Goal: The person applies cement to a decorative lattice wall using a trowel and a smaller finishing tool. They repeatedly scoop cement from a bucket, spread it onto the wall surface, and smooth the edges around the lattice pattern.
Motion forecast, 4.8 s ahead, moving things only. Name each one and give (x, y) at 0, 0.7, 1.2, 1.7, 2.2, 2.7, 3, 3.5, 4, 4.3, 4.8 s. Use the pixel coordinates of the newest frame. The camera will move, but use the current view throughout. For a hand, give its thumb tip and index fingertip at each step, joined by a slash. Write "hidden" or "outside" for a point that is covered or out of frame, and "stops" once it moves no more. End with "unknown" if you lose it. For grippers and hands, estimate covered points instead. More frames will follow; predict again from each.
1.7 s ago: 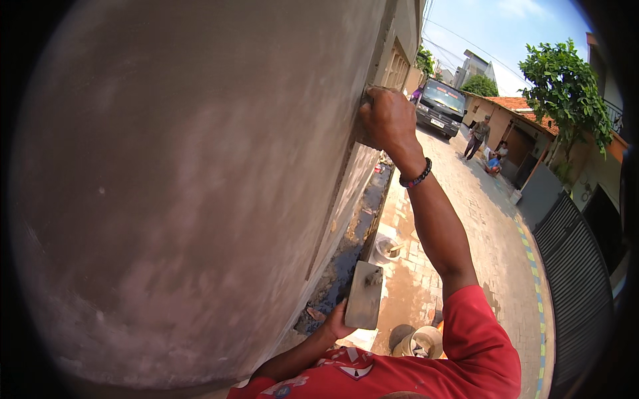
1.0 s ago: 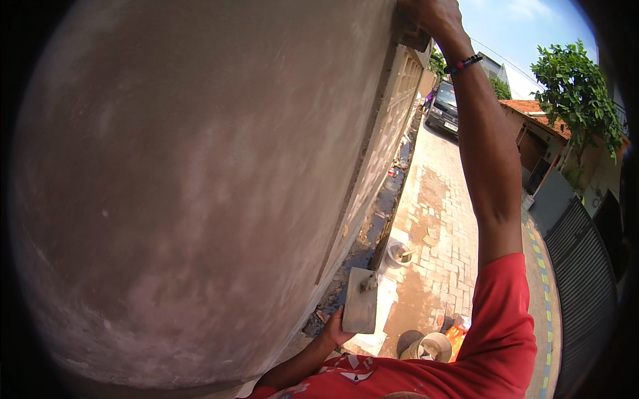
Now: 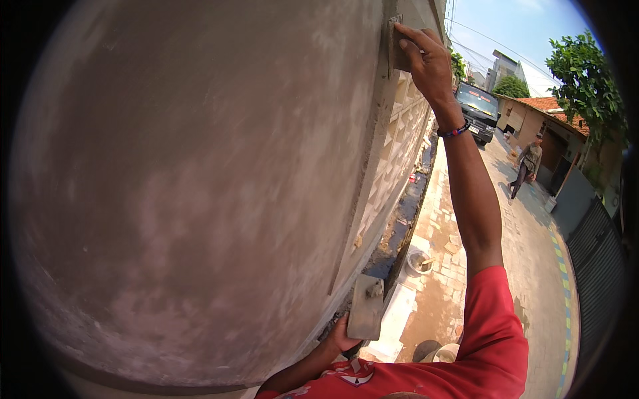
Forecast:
small cement finishing float: (399, 47) (400, 43) (382, 134) (409, 31) (426, 92) (394, 94) (408, 91) (410, 132) (411, 51) (396, 51) (401, 115)
large rectangular trowel with cement: (365, 307) (373, 305) (377, 311) (375, 312) (373, 311) (373, 307) (374, 307) (374, 307) (379, 310) stops
right hand: (408, 40)/(402, 23) (408, 19)/(410, 19) (389, 109)/(393, 103) (402, 1)/(408, 4) (428, 82)/(424, 66) (402, 86)/(398, 72) (415, 83)/(414, 69) (417, 118)/(413, 109) (419, 37)/(424, 22) (398, 28)/(402, 30) (412, 104)/(407, 89)

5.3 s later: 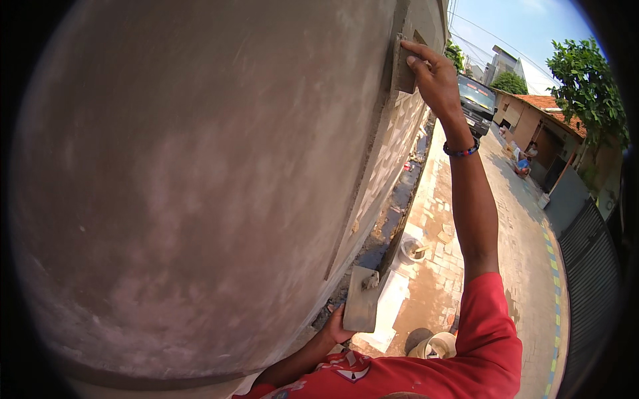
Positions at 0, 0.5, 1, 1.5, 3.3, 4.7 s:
small cement finishing float: (403, 68) (405, 69) (415, 85) (394, 86) (415, 14) (445, 18)
right hand: (411, 59)/(404, 45) (416, 68)/(408, 53) (428, 79)/(429, 63) (399, 74)/(405, 69) outside (457, 12)/(450, 1)

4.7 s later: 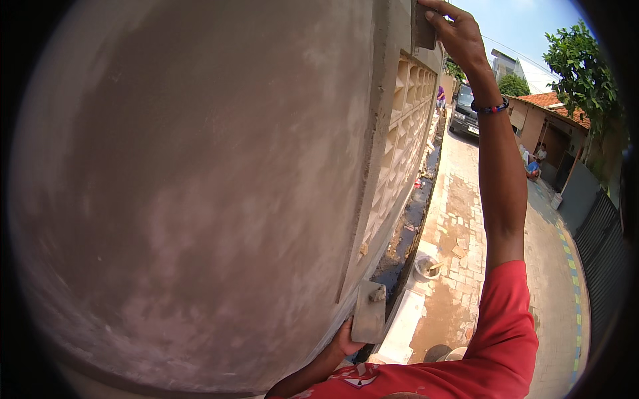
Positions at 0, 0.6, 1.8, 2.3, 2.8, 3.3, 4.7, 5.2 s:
small cement finishing float: (422, 27) (382, 146) (382, 70) (406, 134) (385, 57) (372, 153) (392, 78) (388, 53)
large rectangular trowel with cement: (369, 312) (360, 316) (366, 317) (367, 317) (378, 314) (385, 315) hidden (362, 313)
left hand: (353, 315)/(370, 313) (343, 321)/(366, 317) (349, 322)/(368, 319) (354, 321)/(371, 318) (363, 319)/(379, 317) (369, 317)/(385, 316) unknown
right hand: (432, 18)/(424, 9) (393, 135)/(382, 126) (388, 68)/(390, 52) (413, 136)/(415, 114) (393, 42)/(398, 31) (378, 152)/(384, 135) (396, 79)/(394, 60) (395, 50)/(389, 32)

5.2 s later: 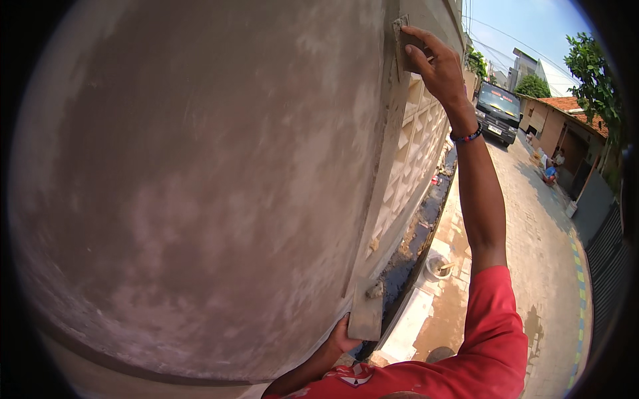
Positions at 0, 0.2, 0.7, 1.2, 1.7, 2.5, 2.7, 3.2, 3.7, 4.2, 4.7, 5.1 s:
small cement finishing float: (405, 50) (427, 53) (409, 24) (413, 15) (432, 125) (399, 71) (385, 144) (412, 66) (422, 58) (420, 33) (412, 12) outside
large rectangular trowel with cement: (366, 309) (368, 308) (367, 307) (370, 309) (369, 314) (382, 313) (383, 314) (374, 313) (366, 312) stops
left hand: (353, 311)/(370, 309) (355, 310)/(372, 309) (354, 311)/(371, 309) (357, 312)/(374, 310) (358, 316)/(374, 314) (367, 314)/(384, 314) (368, 316)/(384, 316) (361, 316)/(375, 315) (350, 313)/(368, 312) (357, 312)/(374, 311) stops
right hand: (412, 47)/(407, 28) (435, 49)/(436, 33) (418, 16)/outside (423, 3)/outside (439, 128)/(438, 104) (397, 57)/(404, 43) (391, 145)/(397, 131) (421, 67)/(422, 48) (429, 57)/(430, 39) (427, 31)/(424, 15) (414, 3)/outside outside

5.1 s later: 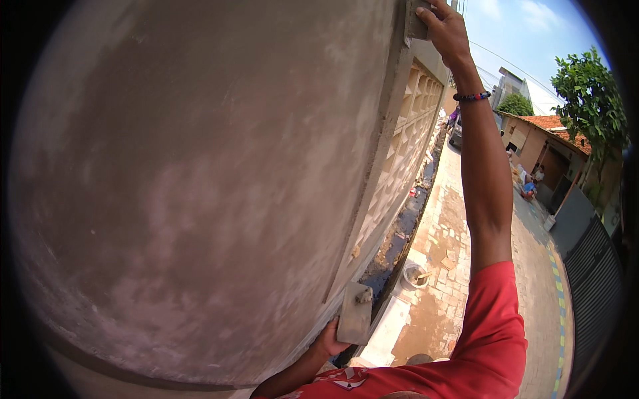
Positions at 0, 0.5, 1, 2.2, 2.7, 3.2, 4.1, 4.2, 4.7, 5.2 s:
small cement finishing float: (416, 21) (438, 39) (406, 84) (416, 99) (396, 171) (409, 48) (390, 153) (400, 142) (390, 144) (413, 75)
large rectangular trowel with cement: (354, 313) (361, 311) (366, 316) (339, 316) (336, 315) (334, 317) (339, 315) (341, 315) stops
left hand: (340, 315)/(358, 315) (347, 313)/(363, 312) (351, 317)/(368, 318) (324, 319)/(340, 318) (321, 318)/(339, 314) (318, 322)/(336, 317) (328, 319)/(342, 315) (329, 319)/(344, 315) stops
right hand: (422, 10)/(418, 9) (445, 15)/(447, 12) (407, 62)/(415, 68) (425, 93)/(424, 82) (403, 163)/(398, 150) (428, 27)/(418, 14) (398, 143)/(392, 132) (408, 139)/(400, 129) (399, 138)/(392, 127) (426, 66)/(417, 54)

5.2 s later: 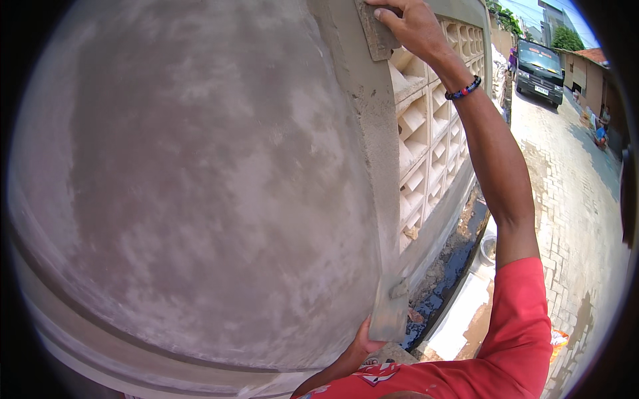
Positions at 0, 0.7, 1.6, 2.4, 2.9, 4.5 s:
small cement finishing float: (378, 28) outside (393, 146) (350, 5) (376, 133) (436, 295)
large rectangular trowel with cement: (389, 309) (387, 306) (395, 306) (409, 313) (402, 313) (398, 307)
left hand: (375, 313)/(392, 309) (373, 312)/(393, 308) (380, 309)/(399, 307) (394, 314)/(409, 315) (384, 314)/(404, 314) (378, 307)/(402, 304)
right hand: (385, 10)/(371, 1) outside (398, 155)/(389, 125) outside (383, 128)/(381, 98) (444, 291)/(441, 276)

